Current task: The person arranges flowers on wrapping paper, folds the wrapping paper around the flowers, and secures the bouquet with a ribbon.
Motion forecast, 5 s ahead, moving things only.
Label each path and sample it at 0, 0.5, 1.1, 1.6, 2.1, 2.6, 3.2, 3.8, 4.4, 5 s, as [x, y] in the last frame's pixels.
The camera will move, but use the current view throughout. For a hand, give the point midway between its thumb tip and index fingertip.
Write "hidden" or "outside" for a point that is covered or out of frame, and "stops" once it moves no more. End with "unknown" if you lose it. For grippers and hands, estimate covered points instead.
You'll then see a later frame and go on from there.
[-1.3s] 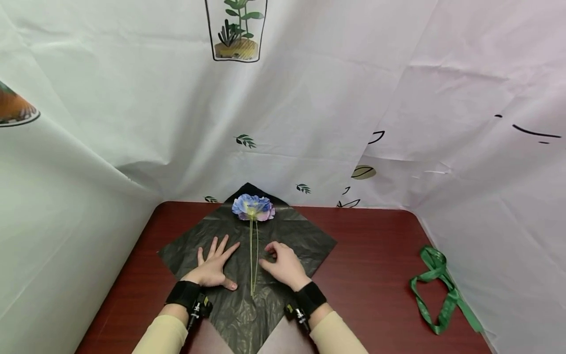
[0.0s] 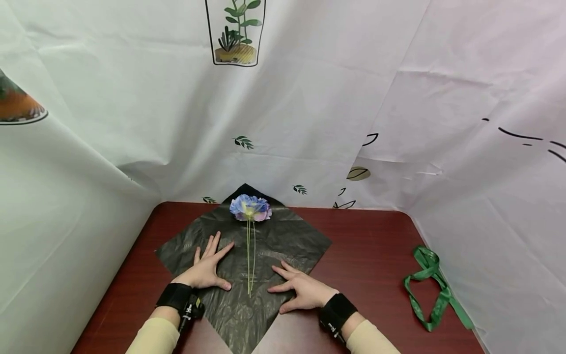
left hand: [232, 267] [222, 302] [223, 311] [224, 311] [223, 295] [221, 286] [222, 284] [224, 281] [222, 269] [258, 299]
right hand: [273, 305] [278, 309] [280, 303] [281, 292] [285, 287] [286, 294] [293, 293] [303, 289] [300, 288] [299, 286]

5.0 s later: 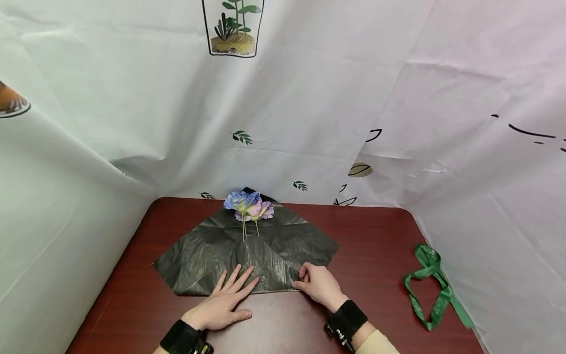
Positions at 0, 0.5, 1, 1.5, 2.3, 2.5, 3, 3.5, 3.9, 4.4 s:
black wrapping paper: [248, 250] [248, 250] [247, 251] [247, 251] [248, 252] [248, 252] [255, 253] [256, 253] [260, 250] [271, 246]
left hand: [256, 299] [252, 295] [249, 291] [249, 292] [229, 292] [226, 296] [227, 300] [232, 301] [232, 296] [249, 283]
right hand: [298, 286] [278, 281] [267, 295] [269, 298] [273, 296] [275, 296] [286, 290] [269, 297] [269, 295] [264, 297]

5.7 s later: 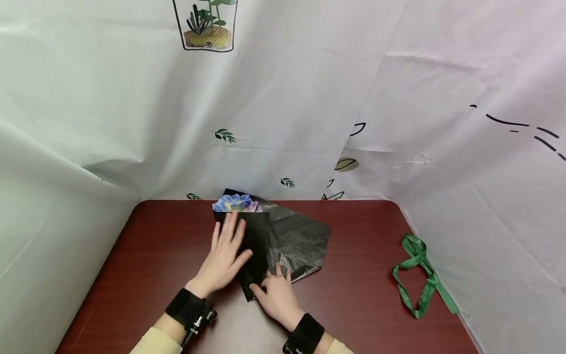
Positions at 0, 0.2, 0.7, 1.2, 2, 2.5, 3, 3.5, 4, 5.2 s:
left hand: [252, 242] [244, 243] [248, 259] [261, 278] [264, 280] [265, 277] [265, 276] [265, 278] [265, 279] [263, 283]
right hand: [254, 292] [252, 293] [257, 287] [264, 284] [266, 282] [268, 280] [271, 280] [268, 271] [265, 278] [272, 274]

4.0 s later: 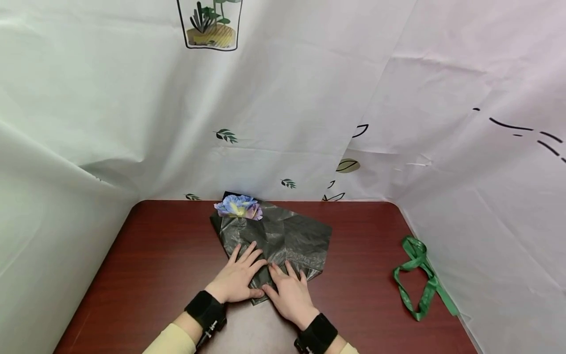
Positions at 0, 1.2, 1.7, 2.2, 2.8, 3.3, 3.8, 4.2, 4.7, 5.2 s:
black wrapping paper: [270, 244] [270, 245] [272, 245] [271, 245] [264, 245] [257, 247] stops
bunch of blue and pink flowers: [239, 208] [239, 208] [239, 208] [239, 208] [244, 209] [248, 205] [255, 205] stops
right hand: [266, 280] [273, 276] [326, 260] [306, 263] [292, 264] [283, 272] [279, 274] [276, 283] [275, 288] [275, 290]

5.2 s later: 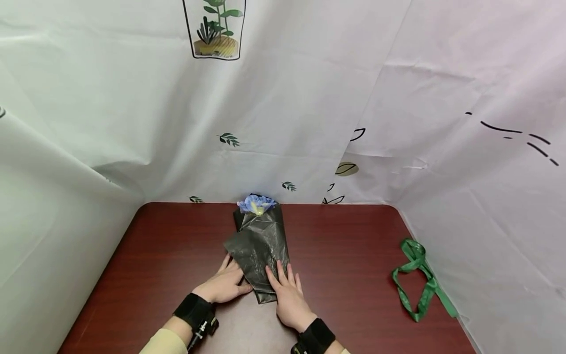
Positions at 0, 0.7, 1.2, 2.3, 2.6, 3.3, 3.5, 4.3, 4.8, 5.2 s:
left hand: [257, 277] [249, 289] [251, 274] [220, 225] [259, 265] [265, 279] [266, 284] [274, 299] [276, 306] [276, 307]
right hand: [276, 289] [267, 285] [258, 286] [257, 285] [257, 285] [274, 282] [279, 278] [280, 284] [276, 263] [278, 239]

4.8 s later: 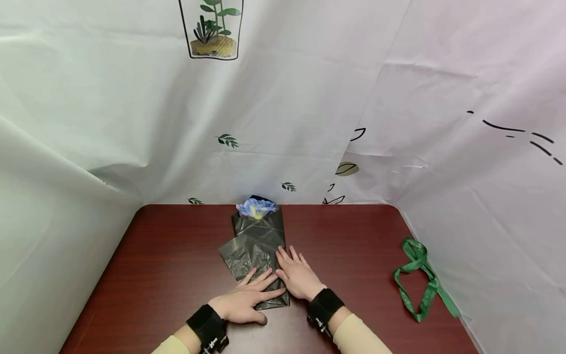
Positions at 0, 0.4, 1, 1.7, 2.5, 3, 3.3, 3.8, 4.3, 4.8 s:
right hand: [276, 265] [278, 240] [278, 226] [277, 274] [281, 235] [279, 232] [284, 265] [286, 290] [288, 293] [286, 266]

